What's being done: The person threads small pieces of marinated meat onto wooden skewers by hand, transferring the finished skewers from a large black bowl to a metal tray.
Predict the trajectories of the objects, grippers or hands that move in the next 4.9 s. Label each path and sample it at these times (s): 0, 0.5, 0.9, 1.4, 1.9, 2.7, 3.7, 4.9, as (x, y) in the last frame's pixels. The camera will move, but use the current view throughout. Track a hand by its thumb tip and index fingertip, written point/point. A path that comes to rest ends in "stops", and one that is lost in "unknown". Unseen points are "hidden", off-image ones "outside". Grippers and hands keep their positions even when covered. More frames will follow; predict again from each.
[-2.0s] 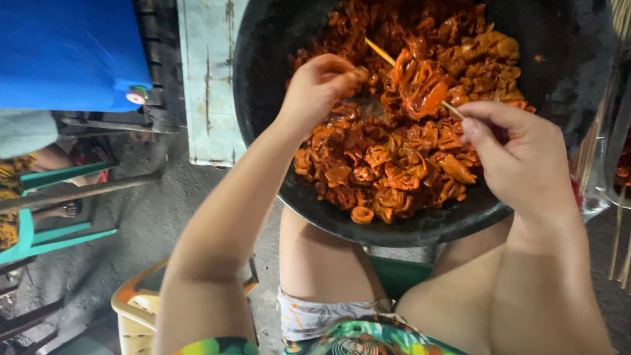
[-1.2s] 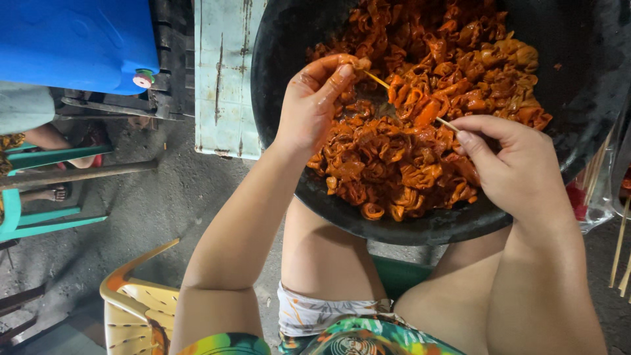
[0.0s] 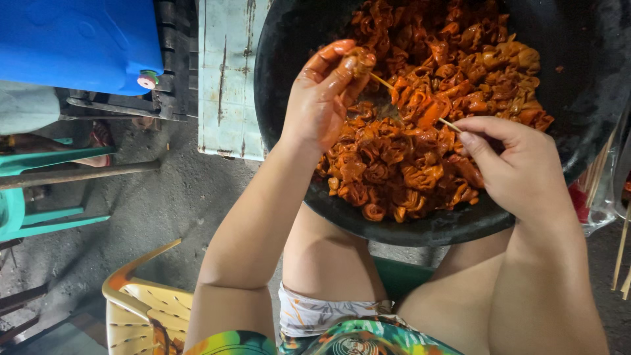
wooden skewer with meat: (422, 106) (420, 103) (422, 100) (426, 93) (460, 65) (449, 72) stops
folded marinated meat piece: (361, 62) (374, 67) (385, 65) (397, 60) (434, 24) (420, 37) (424, 36) (419, 39)
left hand: (351, 63)/(350, 48) (367, 64)/(375, 46) (386, 73)/(392, 49) (420, 80)/(414, 55) (368, 99)/(376, 87) (370, 76)/(368, 70) (361, 77)/(365, 68) (389, 119)/(386, 111)
right hand: (463, 137)/(456, 126) (459, 135)/(455, 121) (457, 133)/(453, 120) (454, 126)/(451, 121) (490, 110)/(489, 101) (486, 113)/(483, 106) stops

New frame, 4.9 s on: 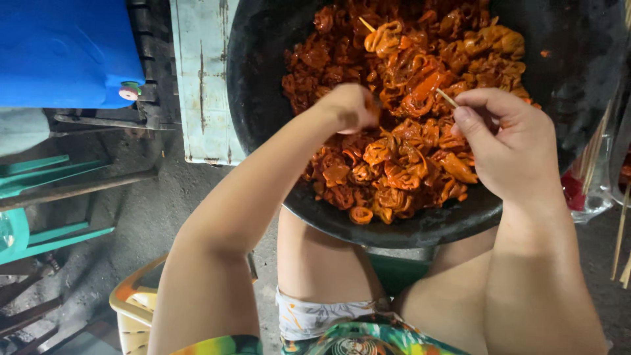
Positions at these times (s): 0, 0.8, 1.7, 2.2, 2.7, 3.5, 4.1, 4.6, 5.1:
wooden skewer with meat: (417, 71) (417, 73) (408, 96) (405, 97) (408, 98) (410, 91) (407, 96) (412, 95) (411, 85)
folded marinated meat piece: (385, 38) (384, 40) (372, 72) (371, 75) (376, 71) (375, 60) (375, 65) (390, 61) (386, 57)
small marinated meat piece: hidden (339, 87) (336, 63) (337, 61) (355, 66) (346, 42) (360, 48) (362, 53) (357, 38)
left hand: (372, 117)/(370, 108) (334, 70)/(341, 68) (327, 57)/(335, 44) (332, 60)/(329, 46) (352, 73)/(356, 55) (325, 51)/(332, 35) (345, 61)/(353, 46) (382, 69)/(379, 41) (397, 83)/(393, 55)
right hand: (458, 110)/(455, 102) (458, 112)/(454, 106) (450, 122)/(447, 111) (449, 124)/(446, 113) (441, 126)/(435, 116) (446, 123)/(441, 112) (441, 125)/(437, 114) stops

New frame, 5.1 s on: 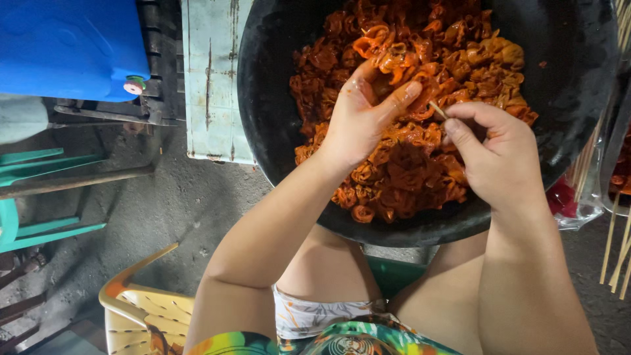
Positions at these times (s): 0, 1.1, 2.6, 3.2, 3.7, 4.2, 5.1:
wooden skewer with meat: (422, 89) (435, 89) outside hidden hidden hidden hidden
left hand: (411, 86)/(407, 60) (334, 148)/(334, 138) (330, 135)/(324, 132) (325, 152)/(321, 142) (329, 155)/(322, 139) (340, 159)/(333, 150) (319, 153)/(317, 141)
right hand: (449, 126)/(445, 119) (461, 135)/(458, 127) outside outside outside (604, 21)/(604, 33) (435, 230)/(412, 220)

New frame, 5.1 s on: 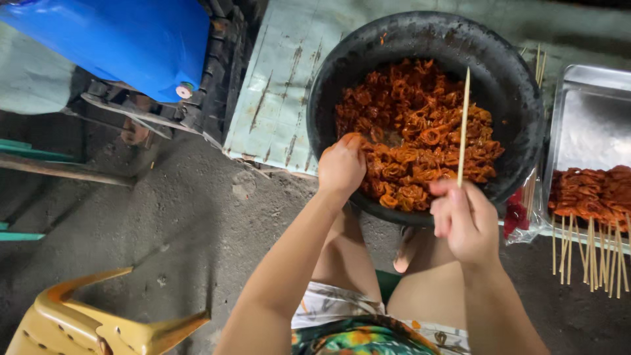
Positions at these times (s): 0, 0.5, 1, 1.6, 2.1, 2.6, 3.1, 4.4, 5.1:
wooden skewer: (463, 138) (511, 106) (547, 115) (518, 105) (483, 99) (464, 103) (433, 144) (432, 126) (434, 132)
ring-shaped marinated meat piece: hidden hidden hidden hidden hidden (363, 113) (381, 110) (427, 120) (426, 125)
left hand: (361, 148)/(360, 139) (355, 143)/(347, 139) (428, 117)/(421, 123) (383, 100)/(375, 98) (386, 107)/(391, 95) (364, 119)/(362, 112) (374, 104)/(375, 99) (366, 130)/(373, 123) (374, 107)/(374, 106)
right hand: (457, 189)/(438, 188) (483, 139)/(470, 136) (517, 140)/(504, 140) (503, 126)/(489, 124) (476, 131)/(465, 128) (474, 138)/(468, 124) (457, 160)/(454, 151) (454, 152)/(452, 144) (456, 153)/(452, 143)

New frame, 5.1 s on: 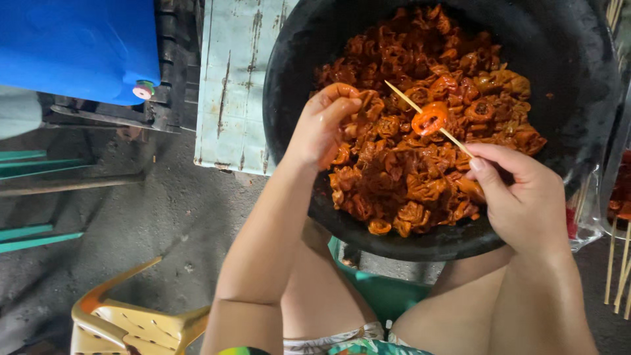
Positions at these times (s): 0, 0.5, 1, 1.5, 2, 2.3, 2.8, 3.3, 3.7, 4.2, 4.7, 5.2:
wooden skewer: (442, 129) (426, 139) (441, 128) (448, 123) (445, 122) (444, 122) (444, 128) (438, 132) (434, 140) (434, 140) (430, 140) (429, 141)
ring-shaped marinated meat piece: (430, 119) (414, 130) (431, 119) (436, 113) (434, 112) (431, 111) (431, 117) (427, 125) (423, 133) (423, 133) stops
curled marinated meat piece: hidden hidden hidden hidden hidden hidden (367, 96) (364, 101) (358, 101) (364, 104) (370, 105) (371, 110)
left hand: (356, 99)/(356, 97) (348, 99)/(348, 91) (351, 99)/(352, 97) (357, 88)/(357, 84) (362, 96)/(366, 88) (346, 114)/(347, 111) (370, 95)/(371, 78) (358, 98)/(353, 94) (355, 99)/(355, 87) (354, 98)/(359, 87) (367, 109)/(371, 95) (370, 116)/(370, 95)
right hand: (474, 161)/(469, 145) (460, 167)/(456, 150) (476, 162)/(470, 147) (480, 158)/(474, 144) (478, 156)/(471, 142) (477, 157)/(472, 144) (476, 160)/(469, 146) (472, 163)/(467, 148) (468, 167)/(464, 151) (469, 166)/(464, 150) (464, 166)/(459, 150) (464, 166)/(460, 151)

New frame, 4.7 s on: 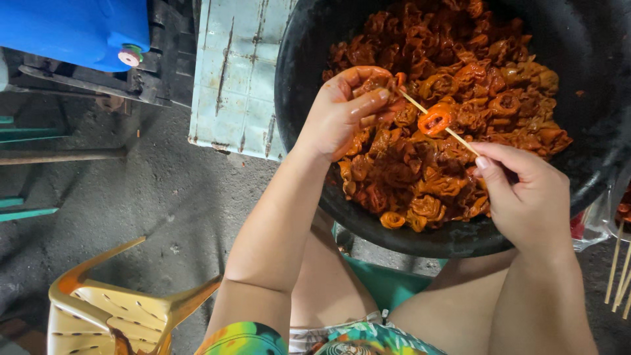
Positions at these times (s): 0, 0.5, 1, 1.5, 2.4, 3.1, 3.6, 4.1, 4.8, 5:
wooden skewer: (447, 129) (447, 130) (444, 133) (448, 131) (446, 133) (436, 129) (427, 124) (440, 114) (475, 93) (478, 97)
ring-shaped marinated meat piece: (436, 120) (435, 121) (434, 123) (435, 122) (437, 123) (430, 121) (440, 143) (453, 129) (484, 117) (488, 120)
curled marinated meat piece: (386, 87) (389, 92) (392, 96) (400, 94) (402, 96) (414, 99) (425, 113) (443, 106) (475, 86) (479, 92)
left hand: (383, 91)/(387, 76) (387, 98)/(390, 75) (393, 99)/(400, 80) (396, 98)/(388, 81) (394, 96)/(399, 68) (415, 104)/(421, 83) (431, 115)/(436, 103) (452, 135)/(447, 71) (365, 102)/(364, 97) (379, 72)/(377, 68)
right hand: (481, 159)/(477, 142) (483, 159)/(479, 143) (479, 162)/(476, 149) (480, 162)/(478, 147) (477, 163)/(475, 147) (463, 168)/(455, 156) (453, 165)/(447, 160) (467, 159)/(460, 154) (497, 151)/(492, 145) (502, 151)/(496, 143)

